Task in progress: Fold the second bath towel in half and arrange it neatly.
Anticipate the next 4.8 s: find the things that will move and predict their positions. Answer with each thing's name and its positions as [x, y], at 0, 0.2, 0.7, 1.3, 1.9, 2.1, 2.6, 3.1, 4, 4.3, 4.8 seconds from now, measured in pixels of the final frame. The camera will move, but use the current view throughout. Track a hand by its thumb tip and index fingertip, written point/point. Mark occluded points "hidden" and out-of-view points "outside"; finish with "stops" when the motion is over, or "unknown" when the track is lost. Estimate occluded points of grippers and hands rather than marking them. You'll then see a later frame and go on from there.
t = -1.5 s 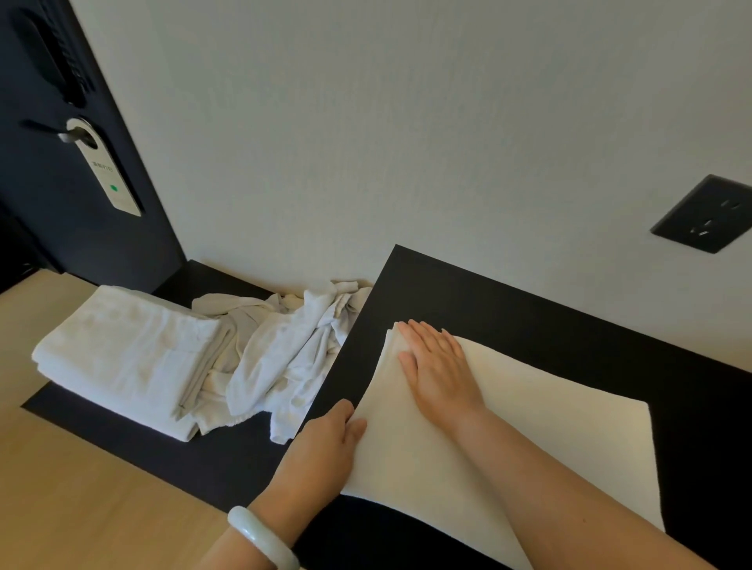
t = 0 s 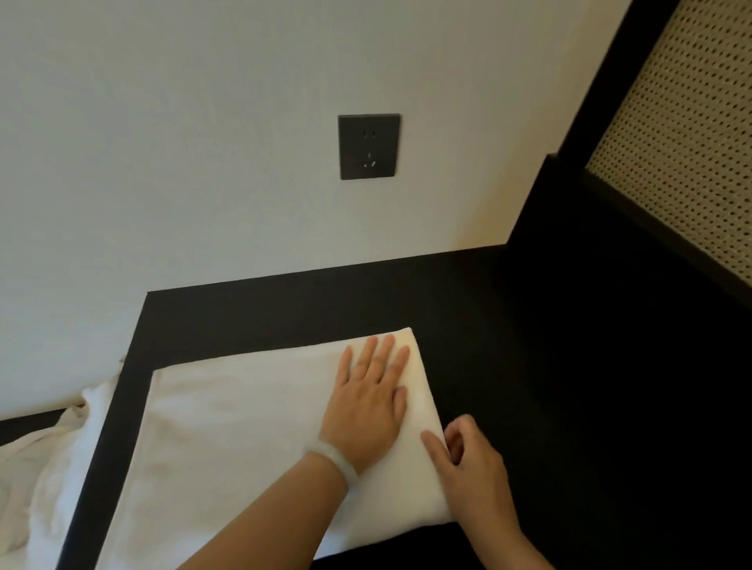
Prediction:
left hand: [403, 386]/[404, 345] [403, 384]/[403, 342] [404, 385]/[404, 343] [405, 385]/[404, 342] [404, 385]/[404, 341] [405, 386]/[404, 342] [410, 385]/[403, 341] [419, 396]/[412, 347] [221, 401]/[200, 371] [210, 422]/[196, 381] [182, 498]/[174, 436]
right hand: [419, 433]/[439, 446] [419, 414]/[430, 433] [419, 421]/[429, 453] [441, 425]/[443, 451] [442, 427]/[446, 453] [440, 427]/[447, 454] [442, 427]/[447, 454] [443, 424]/[444, 453] [354, 394]/[363, 351] [343, 368]/[348, 332] [374, 424]/[381, 376]

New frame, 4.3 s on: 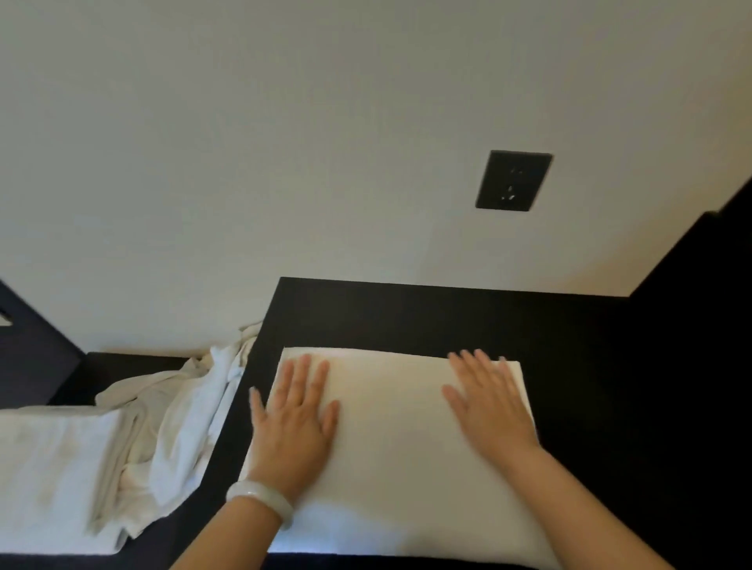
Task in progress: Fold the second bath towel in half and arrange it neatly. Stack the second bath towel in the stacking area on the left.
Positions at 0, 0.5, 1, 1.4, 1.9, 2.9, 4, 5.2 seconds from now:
folded white bath towel: [397, 447] [397, 447] [401, 451] [320, 442] [83, 468] [31, 473] [112, 421] [112, 421]
crumpled white bath towel: [197, 423] [197, 423] [197, 423] [197, 423] [197, 423] [197, 423] [201, 395] [327, 330]
left hand: [330, 401]/[321, 363] [305, 460]/[304, 405] [285, 419]/[259, 423] [204, 424]/[204, 420] outside outside [174, 412]/[175, 376] [359, 255]/[369, 229]
right hand: [448, 385]/[455, 352] [478, 448]/[487, 403] [502, 429]/[517, 431] [402, 374]/[419, 355] [139, 393]/[166, 369] [92, 459]/[123, 436] [218, 378]/[258, 348] [495, 269]/[505, 254]

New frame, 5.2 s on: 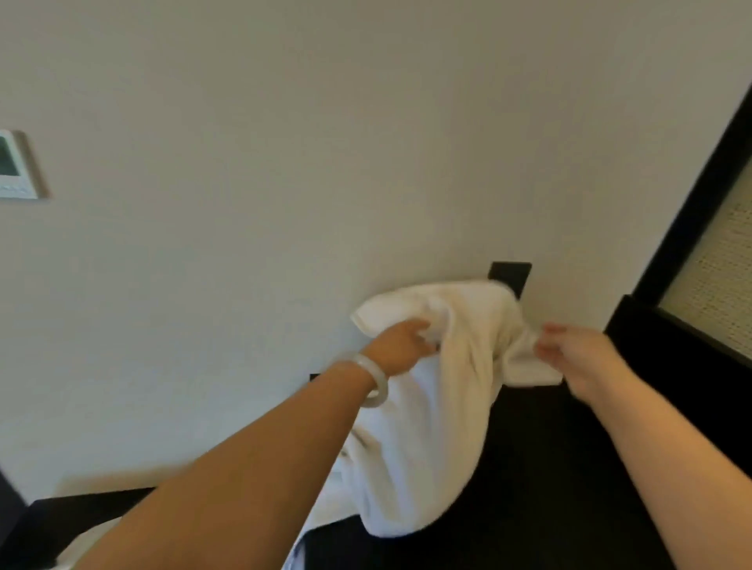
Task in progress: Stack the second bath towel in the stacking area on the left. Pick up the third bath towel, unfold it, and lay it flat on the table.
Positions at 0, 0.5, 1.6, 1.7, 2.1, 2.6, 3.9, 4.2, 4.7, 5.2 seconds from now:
crumpled white bath towel: [423, 411] [403, 426] [583, 398] [589, 394] [594, 381] [566, 382] [580, 422] [599, 433] [674, 425] outside
left hand: [435, 345]/[430, 324] [343, 458]/[364, 419] [480, 381]/[459, 367] [503, 421]/[485, 399] [493, 383]/[484, 376] [494, 461]/[470, 436] [541, 514]/[526, 483] [586, 553]/[553, 523] [602, 486]/[588, 477] [712, 460]/[738, 449]
right hand: [534, 346]/[534, 334] [412, 483]/[409, 462] [580, 376]/[577, 355] [580, 419]/[572, 394] [594, 385]/[607, 396] [588, 458]/[587, 428] [545, 485]/[550, 478] [568, 501]/[566, 484] [639, 514]/[621, 485] outside/[749, 447]

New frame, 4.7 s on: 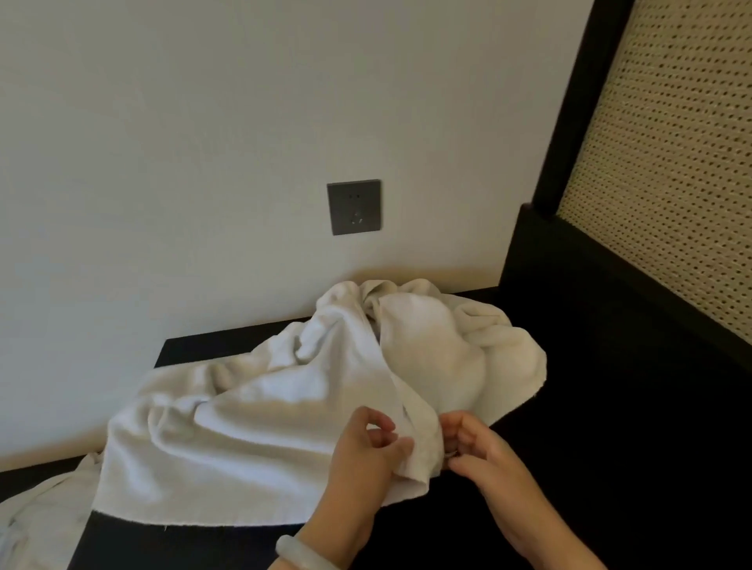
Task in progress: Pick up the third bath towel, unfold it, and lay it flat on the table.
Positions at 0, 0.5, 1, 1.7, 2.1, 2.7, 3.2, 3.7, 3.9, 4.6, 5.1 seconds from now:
crumpled white bath towel: [329, 394] [369, 381] [379, 363] [383, 371] [407, 390] [375, 299] [398, 342] [412, 289] [385, 284] [379, 306] [301, 131]
left hand: [408, 440]/[394, 432] [507, 406]/[531, 393] [537, 441]/[540, 427] [466, 400]/[476, 394] [467, 338]/[469, 340] [318, 163]/[301, 188] [386, 299]/[382, 294] [399, 202]/[390, 216] [357, 205]/[350, 224] [299, 276]/[300, 282] outside
right hand: [442, 469]/[426, 438] [536, 427]/[530, 392] [557, 449]/[566, 412] [637, 469]/[624, 461] [649, 447]/[623, 434] [538, 165]/[539, 166] [522, 142]/[522, 144] [517, 26]/[510, 34] [489, 40]/[480, 51] outside/[481, 6] outside

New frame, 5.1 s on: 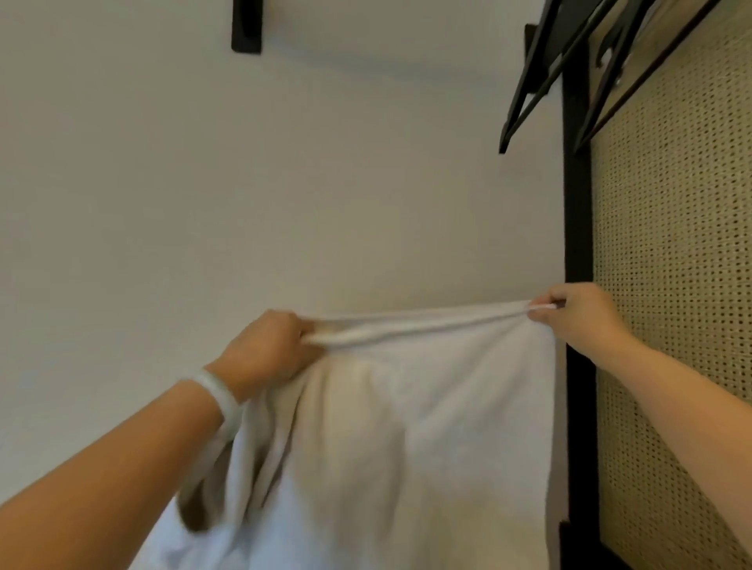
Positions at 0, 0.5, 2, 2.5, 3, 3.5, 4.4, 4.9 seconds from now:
crumpled white bath towel: [376, 482] outside [376, 544] outside outside outside [380, 283] [379, 341]
left hand: [319, 342]/[316, 341] outside [286, 431]/[262, 441] outside outside outside [265, 130]/[271, 135] [269, 262]/[271, 261]
right hand: [528, 310]/[528, 312] [470, 410]/[464, 409] [512, 415]/[518, 415] [485, 559]/[480, 551] [509, 523]/[506, 515] [523, 521]/[524, 516] [563, 179]/[577, 169] [508, 282]/[519, 272]

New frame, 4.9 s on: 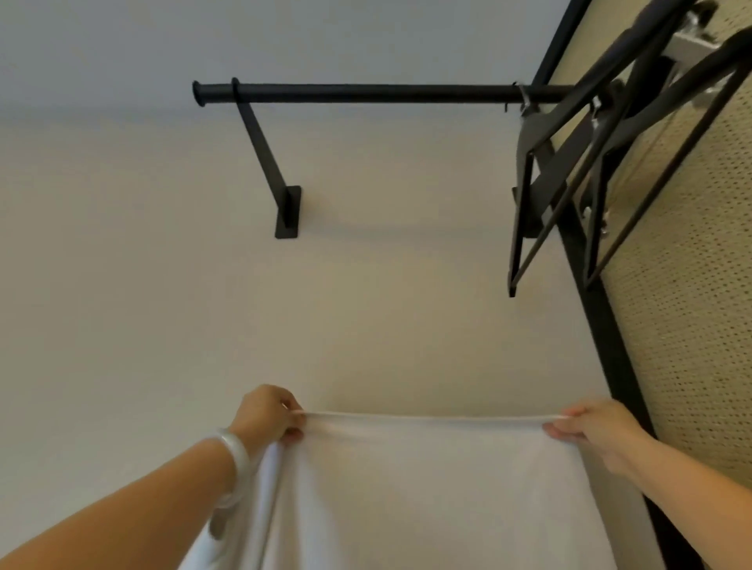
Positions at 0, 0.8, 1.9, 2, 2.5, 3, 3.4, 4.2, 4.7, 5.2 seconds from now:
crumpled white bath towel: [411, 517] outside hidden hidden hidden hidden hidden hidden hidden hidden
left hand: [295, 426]/[296, 426] outside unknown
right hand: [550, 434]/[560, 419] outside unknown

